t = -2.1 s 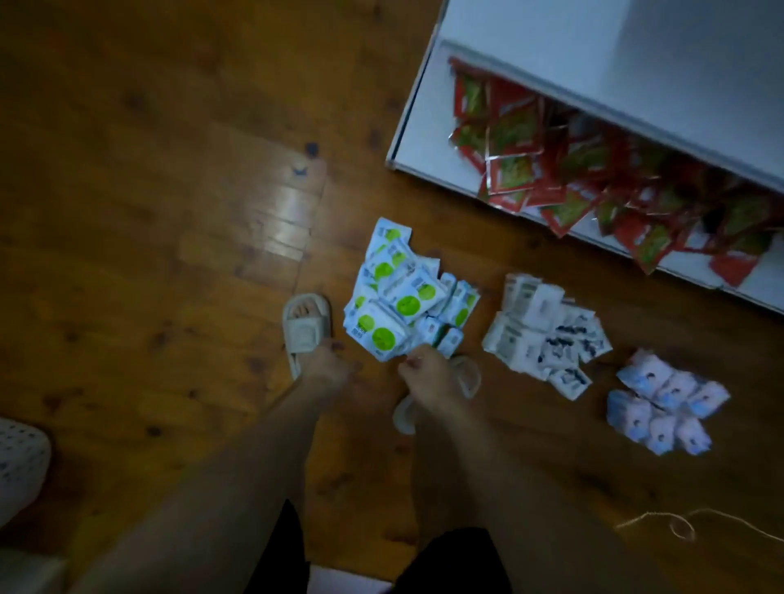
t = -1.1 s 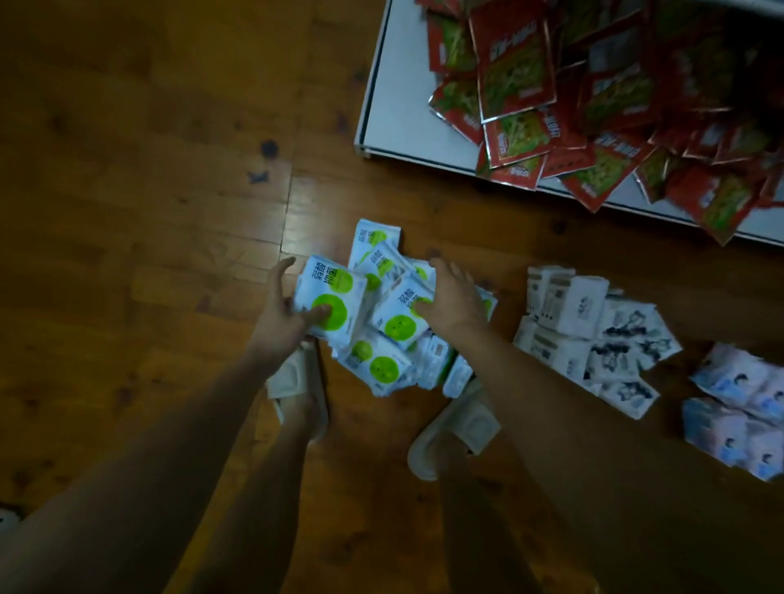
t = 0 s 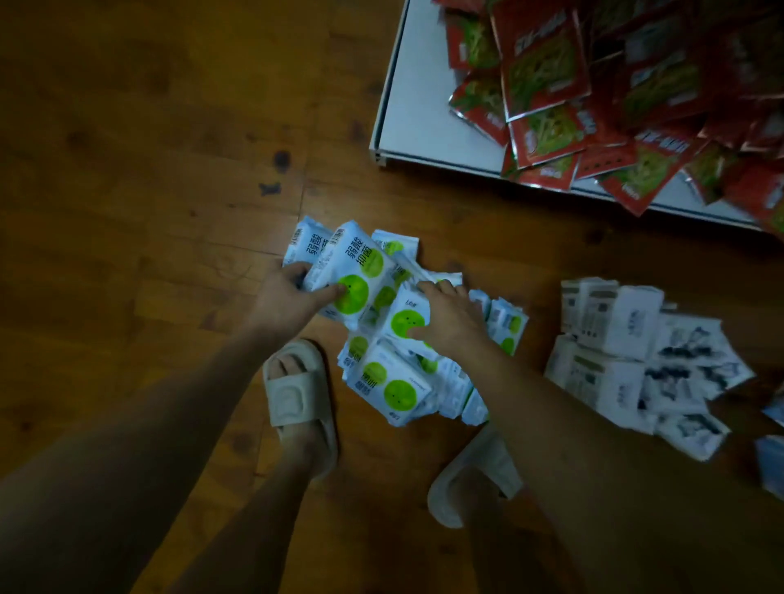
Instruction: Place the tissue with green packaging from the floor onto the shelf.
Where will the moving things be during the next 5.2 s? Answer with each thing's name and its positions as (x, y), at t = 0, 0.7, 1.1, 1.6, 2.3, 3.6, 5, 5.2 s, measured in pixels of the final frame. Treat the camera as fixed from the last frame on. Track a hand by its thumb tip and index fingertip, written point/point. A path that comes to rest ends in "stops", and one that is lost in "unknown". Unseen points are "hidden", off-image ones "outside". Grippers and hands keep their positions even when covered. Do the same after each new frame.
tissue pack with green circles: (352, 274) outside hidden hidden hidden hidden hidden hidden
tissue pack with green circles: (410, 321) (625, 224) hidden hidden hidden hidden hidden hidden

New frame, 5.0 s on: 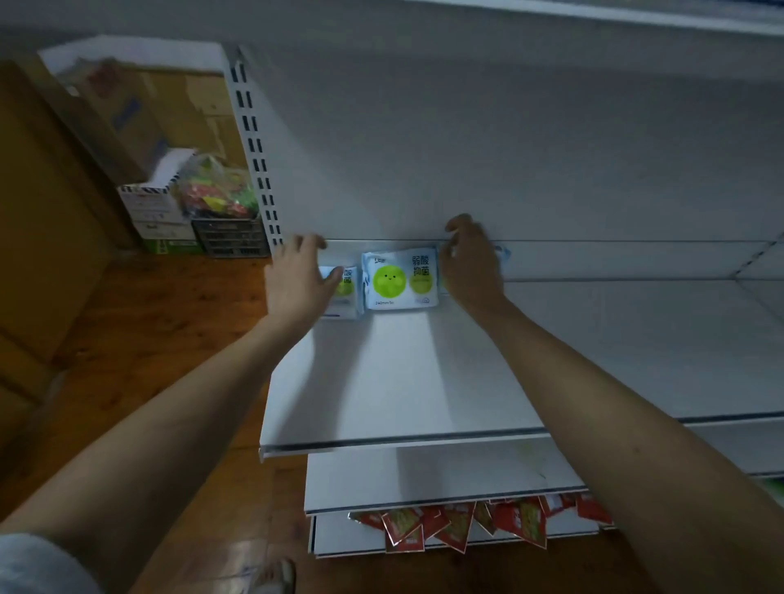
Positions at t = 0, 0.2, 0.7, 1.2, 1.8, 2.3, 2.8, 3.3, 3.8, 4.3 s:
tissue pack with green circles: (334, 293) (326, 291) (322, 279) (328, 275) (302, 265) (328, 275) stops
left hand: (340, 268)/(320, 243) (317, 301)/(276, 288) (309, 303)/(288, 284) (305, 284)/(294, 271) (356, 271)/(366, 231) (389, 292)/(422, 247) (414, 291)/(426, 242) (456, 340)/(437, 330) outside outside
right hand: (452, 247)/(449, 230) (364, 309)/(366, 308) (345, 317)/(342, 297) (397, 322)/(393, 303) (461, 277)/(463, 259) (482, 246)/(473, 242) (483, 244)/(477, 234) (500, 331)/(524, 357) outside outside

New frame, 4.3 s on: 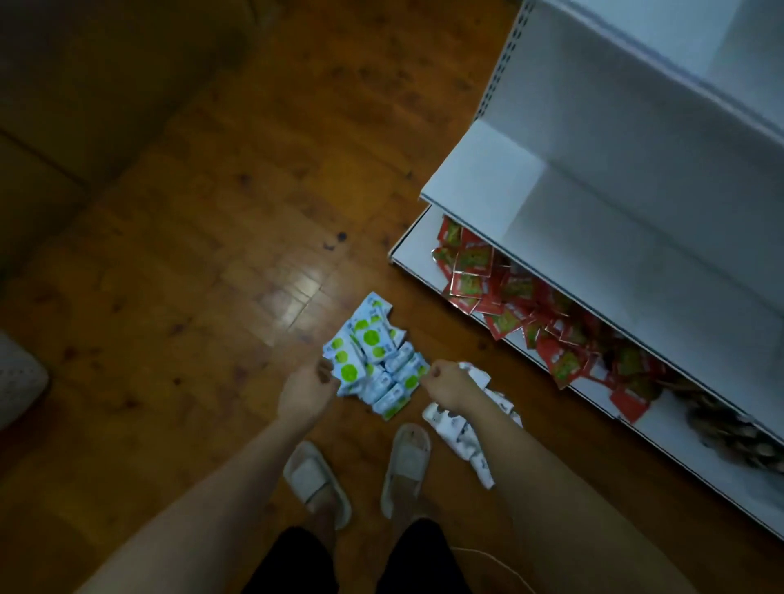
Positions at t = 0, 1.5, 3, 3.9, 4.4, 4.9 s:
tissue pack with green circles: (345, 363) (356, 301) outside outside outside outside
tissue pack with green circles: (372, 337) (430, 318) outside outside stops
left hand: (336, 381)/(334, 373) (353, 289)/(346, 279) outside outside outside outside
right hand: (422, 377)/(434, 385) (436, 327)/(446, 310) outside outside outside outside

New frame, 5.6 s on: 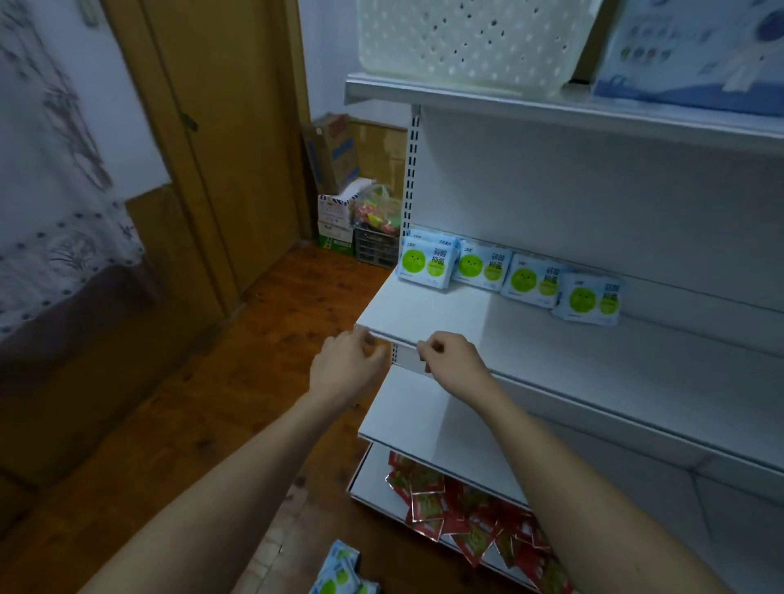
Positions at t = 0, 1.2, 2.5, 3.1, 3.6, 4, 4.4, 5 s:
tissue pack with green circles: hidden outside outside outside (464, 490) (530, 427) (479, 349) (448, 309)
tissue pack with green circles: hidden outside outside outside (675, 552) (728, 468) (585, 359) (475, 275)
left hand: (386, 339)/(375, 339) outside outside outside (462, 512)/(451, 466) (518, 443)/(514, 397) (465, 350)/(467, 321) (440, 306)/(442, 291)
right hand: (420, 342)/(424, 362) outside outside outside (685, 552)/(687, 522) (731, 458)/(732, 442) (592, 348)/(594, 322) (484, 260)/(485, 256)

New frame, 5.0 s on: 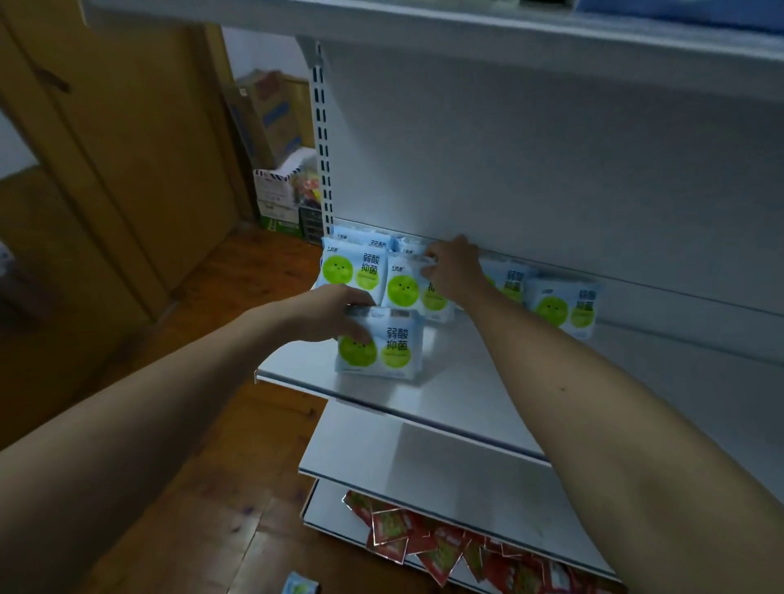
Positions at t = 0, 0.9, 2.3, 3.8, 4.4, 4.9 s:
tissue pack with green circles: (379, 343) (490, 324) (481, 293) stops
left hand: (367, 339)/(371, 315) (443, 301)/(445, 270) (473, 461)/(448, 445) outside outside outside
right hand: (427, 267)/(429, 259) (508, 311)/(513, 297) (522, 450)/(574, 494) outside outside outside

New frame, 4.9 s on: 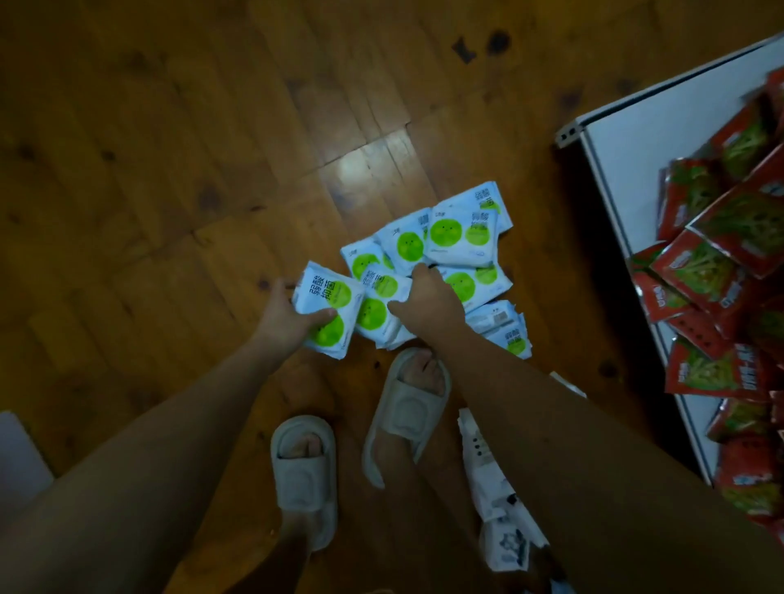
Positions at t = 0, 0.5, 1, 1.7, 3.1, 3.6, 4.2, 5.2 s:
right hand: (389, 300)/(415, 273) (380, 299)/(397, 288) unknown

